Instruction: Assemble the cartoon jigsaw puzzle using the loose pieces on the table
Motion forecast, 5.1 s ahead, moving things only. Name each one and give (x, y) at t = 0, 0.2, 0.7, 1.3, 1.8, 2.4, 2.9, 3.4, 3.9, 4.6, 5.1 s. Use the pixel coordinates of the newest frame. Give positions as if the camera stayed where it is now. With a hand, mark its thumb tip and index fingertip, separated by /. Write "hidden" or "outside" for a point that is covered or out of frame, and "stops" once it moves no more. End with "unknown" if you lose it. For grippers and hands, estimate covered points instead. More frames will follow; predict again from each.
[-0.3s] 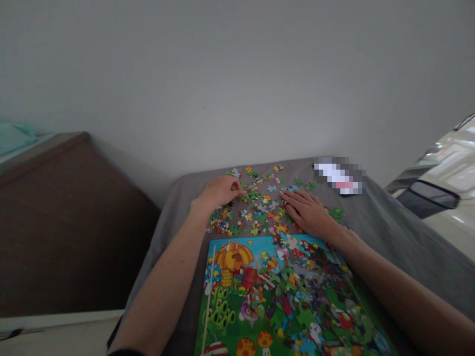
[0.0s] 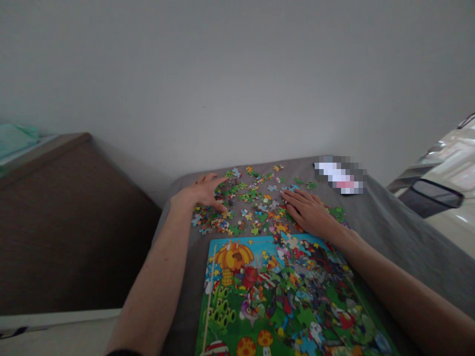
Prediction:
yellow-orange puzzle piece: hidden hidden hidden hidden hidden hidden hidden hidden hidden (276, 200) (286, 199)
left hand: (224, 212)/(226, 179) (224, 219)/(229, 180) (233, 219)/(240, 183) (226, 185)/(221, 174) (233, 199)/(230, 179) (245, 192)/(244, 180) (274, 211)/(270, 195) (278, 216)/(274, 199) (281, 216)/(277, 199) (272, 200)/(268, 200) (278, 203)/(277, 204)

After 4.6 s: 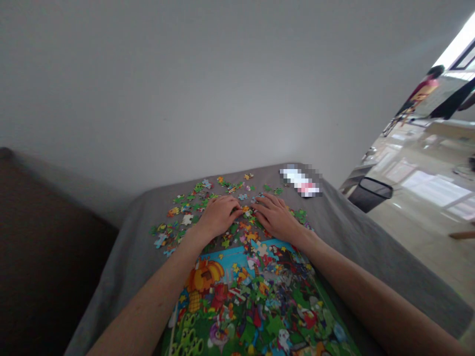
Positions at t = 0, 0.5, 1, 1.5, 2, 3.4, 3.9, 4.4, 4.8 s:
yellow-orange puzzle piece: (247, 211) (255, 209) (279, 193) (285, 194) stops
left hand: (243, 211)/(240, 212) (249, 213)/(247, 214) (240, 210)/(240, 210) (234, 203)/(236, 202) (214, 170)/(217, 161) (265, 330)/(269, 281) outside/(255, 328) (277, 351)/(260, 283) outside/(251, 300)
right hand: (257, 213)/(250, 206) (252, 212)/(250, 207) (284, 192)/(279, 189) (286, 197)/(280, 191) (263, 221)/(256, 211) (286, 329)/(265, 284) (260, 350)/(244, 297) (277, 337)/(262, 287) (269, 290)/(259, 261)

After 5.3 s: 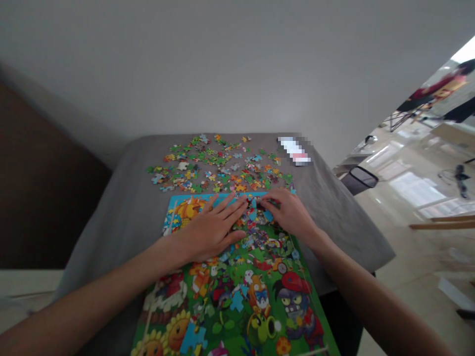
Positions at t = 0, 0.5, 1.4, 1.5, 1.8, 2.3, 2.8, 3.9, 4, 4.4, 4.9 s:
small sky-blue puzzle piece: (237, 299) (237, 299) (237, 303) (241, 303) (241, 298) (242, 290) (248, 270) stops
left hand: (247, 235)/(249, 206) (250, 246)/(256, 218) outside/(243, 298) outside/(244, 316) outside/(260, 299) (228, 349)/(242, 283) (173, 261)/(180, 222) (183, 219)/(188, 200) (179, 211)/(186, 194) (173, 197)/(181, 189) (180, 217)/(186, 206)
right hand: (261, 202)/(258, 203) (281, 252)/(265, 246) (258, 253)/(250, 223) (254, 263)/(245, 229) (254, 297)/(241, 258) (246, 285)/(235, 247) (270, 284)/(254, 249) (258, 336)/(236, 309) (270, 308)/(248, 285) (287, 224)/(276, 215) (275, 224)/(262, 210)

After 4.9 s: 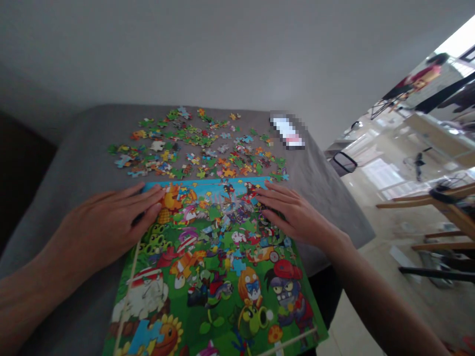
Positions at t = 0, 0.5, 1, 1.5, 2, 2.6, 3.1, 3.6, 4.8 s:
left hand: (155, 209)/(163, 195) (158, 210)/(161, 193) (157, 211)/(162, 191) (159, 211)/(159, 191) (160, 213)/(161, 188) (161, 209)/(160, 187) (157, 206)/(160, 186) (156, 208)/(163, 185) (150, 206)/(153, 183)
right hand: (266, 212)/(253, 198) (255, 205)/(262, 185) (263, 208)/(260, 189) (271, 209)/(263, 186) (271, 248)/(259, 221) (259, 355)/(239, 320) (219, 332)/(214, 277) (223, 353)/(216, 304) (313, 313)/(297, 286)

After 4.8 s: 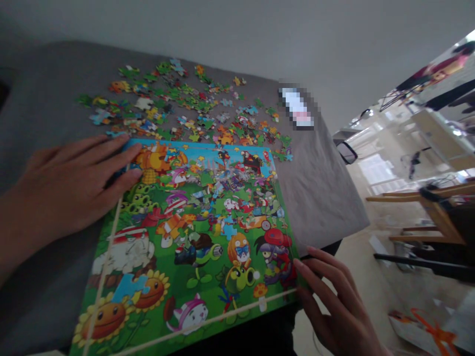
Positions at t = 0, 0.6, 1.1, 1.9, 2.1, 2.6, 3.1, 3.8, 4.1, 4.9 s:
left hand: (132, 172)/(137, 147) (134, 172)/(139, 151) (126, 166)/(134, 144) (129, 167)/(143, 152) (128, 166)/(141, 151) (128, 162)/(139, 141) (155, 148)/(173, 129) (150, 155)/(168, 146) (135, 150)/(157, 144) (132, 155)/(152, 150)
right hand: (301, 290)/(289, 265) (310, 297)/(295, 291) unknown

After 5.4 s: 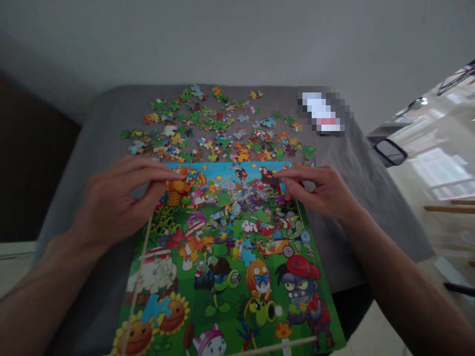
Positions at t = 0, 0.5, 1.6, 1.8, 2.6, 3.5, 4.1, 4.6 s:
light blue puzzle piece: (157, 308) (157, 308) (157, 307) (166, 310) (205, 294) stops
left hand: (166, 181)/(181, 180) (182, 195)/(196, 194) (177, 288)/(212, 202) (174, 324)/(226, 233) (220, 259)/(221, 187) (169, 193)/(169, 156) (177, 215)/(184, 169) (184, 245)/(195, 184)
right hand: (286, 183)/(271, 180) (285, 186)/(271, 181) (284, 183)/(272, 181) (286, 183)/(274, 182) (276, 190)/(265, 178) (271, 221)/(259, 175) (272, 210)/(260, 174) (270, 210)/(259, 176)

